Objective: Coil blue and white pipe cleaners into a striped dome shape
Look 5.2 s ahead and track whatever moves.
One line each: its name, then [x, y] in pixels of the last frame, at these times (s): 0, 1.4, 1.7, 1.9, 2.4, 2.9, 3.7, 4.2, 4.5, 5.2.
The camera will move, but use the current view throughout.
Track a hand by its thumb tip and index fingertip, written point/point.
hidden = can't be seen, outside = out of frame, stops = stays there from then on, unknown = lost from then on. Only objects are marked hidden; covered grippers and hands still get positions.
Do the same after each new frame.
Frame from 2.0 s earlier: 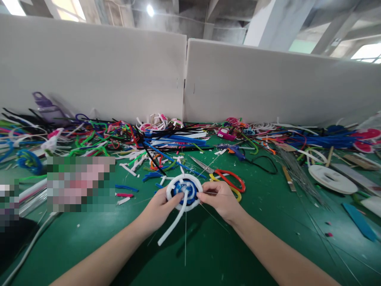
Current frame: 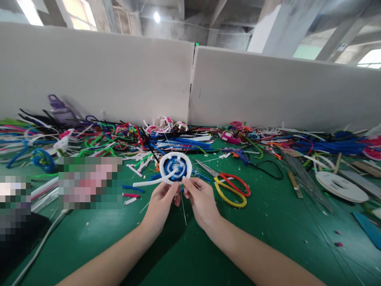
blue and white pipe cleaner dome with wire spokes: [176, 168] [175, 172] [176, 174] [181, 169] [178, 172] [188, 167] [183, 170] [183, 171] [183, 171] [180, 175]
left hand: [180, 181]/[179, 189] [182, 184]/[176, 197] [184, 187]/[178, 196] [186, 188]/[185, 190] [180, 184]/[178, 201] [177, 180]/[178, 178] [177, 181]/[175, 181] [175, 180]/[174, 180] [176, 182]/[172, 179] [173, 177]/[177, 182]
right hand: [183, 178]/[183, 184] [184, 181]/[187, 188] [184, 181]/[190, 189] [188, 177]/[190, 183] [185, 181]/[191, 187] [195, 174]/[200, 181] [192, 177]/[198, 182] [192, 178]/[198, 183] [192, 178]/[196, 183] [190, 180]/[197, 187]

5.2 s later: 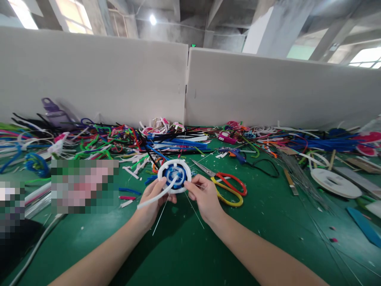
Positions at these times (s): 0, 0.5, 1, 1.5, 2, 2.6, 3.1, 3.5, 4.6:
blue and white pipe cleaner dome with wire spokes: [174, 176] [175, 178] [169, 182] [170, 181] [167, 179] [157, 178] [164, 182] [164, 182] [167, 183]
blue pipe cleaner: hidden hidden hidden hidden hidden hidden hidden [185, 141] [206, 142]
left hand: [168, 178]/[172, 183] [175, 183]/[174, 197] [172, 180]/[173, 197] [172, 178]/[175, 194] [170, 178]/[168, 193] [158, 173]/[161, 181] [160, 172]/[162, 176] [160, 172]/[162, 177] [166, 176]/[170, 179]
right hand: [185, 181]/[192, 188] [184, 181]/[190, 187] [178, 187]/[186, 193] [179, 186]/[186, 191] [177, 183]/[186, 188] [201, 148]/[198, 149] [186, 146]/[184, 143] [182, 143]/[181, 141] [206, 146]/[200, 140]

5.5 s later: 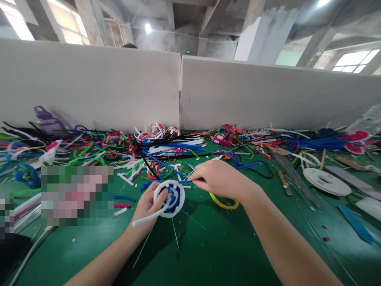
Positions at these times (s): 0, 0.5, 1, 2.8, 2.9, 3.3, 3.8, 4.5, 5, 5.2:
blue and white pipe cleaner dome with wire spokes: [169, 199] [169, 200] [170, 203] [146, 185] [145, 185] [143, 184] [155, 176] [175, 173] [171, 193] [168, 190]
blue pipe cleaner: [201, 179] [198, 182] [195, 185] [171, 183] [168, 185] [159, 195] [172, 175] [163, 162] [153, 185] [152, 184]
left hand: [167, 189]/[169, 197] [165, 190]/[163, 202] [168, 194]/[173, 197] [142, 181]/[145, 180] unknown
right hand: [195, 181]/[188, 183] [195, 183]/[187, 187] [193, 184]/[189, 187] [171, 186]/[172, 182] [166, 188]/[169, 185] [153, 200]/[158, 195] [168, 177]/[172, 179] [188, 166]/[190, 166] [182, 177]/[184, 175] [184, 173]/[185, 171]

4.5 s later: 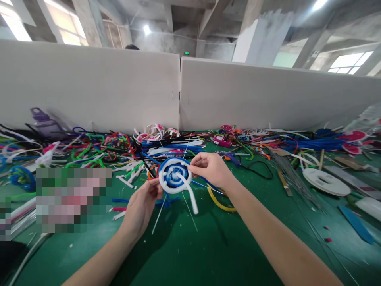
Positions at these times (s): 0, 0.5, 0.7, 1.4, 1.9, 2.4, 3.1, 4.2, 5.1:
blue and white pipe cleaner dome with wire spokes: [175, 176] [172, 196] [168, 193] [173, 197] [157, 182] [151, 180] [152, 177] [176, 199] [157, 194]
blue pipe cleaner: [163, 164] [154, 188] [152, 186] [163, 180] [147, 168] [141, 169] [138, 169] [168, 219] [152, 213]
left hand: [151, 180]/[162, 182] [166, 191]/[168, 191] [161, 187]/[164, 190] [168, 191]/[167, 196] [149, 181]/[151, 188] [145, 180]/[144, 190] [149, 182]/[151, 180] [166, 205]/[174, 187] [156, 187]/[158, 181]
right hand: [189, 168]/[190, 168] [183, 180]/[185, 177] [185, 175]/[186, 173] [194, 184]/[191, 187] [181, 177]/[176, 178] [171, 188]/[168, 182] [169, 186]/[168, 177] [185, 184]/[185, 181] [179, 180]/[176, 172]

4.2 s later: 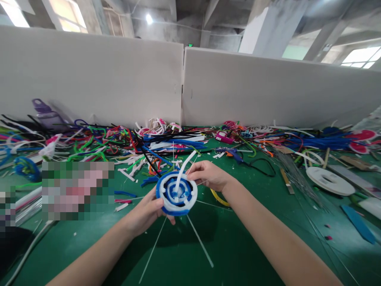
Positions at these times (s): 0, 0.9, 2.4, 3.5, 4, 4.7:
blue and white pipe cleaner dome with wire spokes: [177, 193] [158, 188] [158, 184] [165, 200] [160, 200] [154, 203]
blue pipe cleaner: [168, 212] [153, 206] [154, 201] [159, 221] [153, 221] [147, 226]
left hand: [167, 199]/[175, 181] [157, 181]/[159, 174] [158, 179]/[155, 170] [164, 192]/[167, 180] [160, 192]/[163, 184] [155, 182]/[166, 183]
right hand: [187, 179]/[186, 175] [180, 174]/[177, 166] [184, 177]/[181, 176] [185, 197]/[186, 196] [184, 195]/[181, 192] [175, 197]/[175, 192]

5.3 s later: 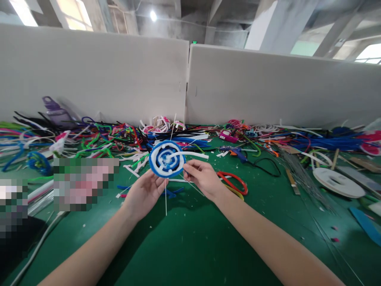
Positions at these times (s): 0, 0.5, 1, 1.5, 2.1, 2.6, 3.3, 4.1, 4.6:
blue and white pipe cleaner dome with wire spokes: [167, 159] [162, 165] [149, 171] [150, 171] [152, 171] [164, 162] [160, 165] [157, 176] [157, 178]
blue pipe cleaner: [151, 161] [146, 166] [132, 167] [132, 168] [135, 169] [148, 166] [142, 172] [143, 189] [145, 191]
left hand: [157, 170]/[159, 169] [166, 176]/[172, 180] [165, 177]/[166, 183] [167, 178]/[167, 177] [166, 179]/[170, 186] [163, 176]/[169, 174] [143, 172]/[160, 163] [155, 173]/[160, 168] [158, 174]/[163, 169]
right hand: [183, 166]/[185, 170] [174, 176]/[174, 179] [168, 182]/[164, 181] [167, 181]/[166, 181] [169, 179]/[167, 184] [181, 166]/[180, 169] [180, 169]/[179, 172] [175, 174]/[177, 175] [175, 178]/[174, 176]

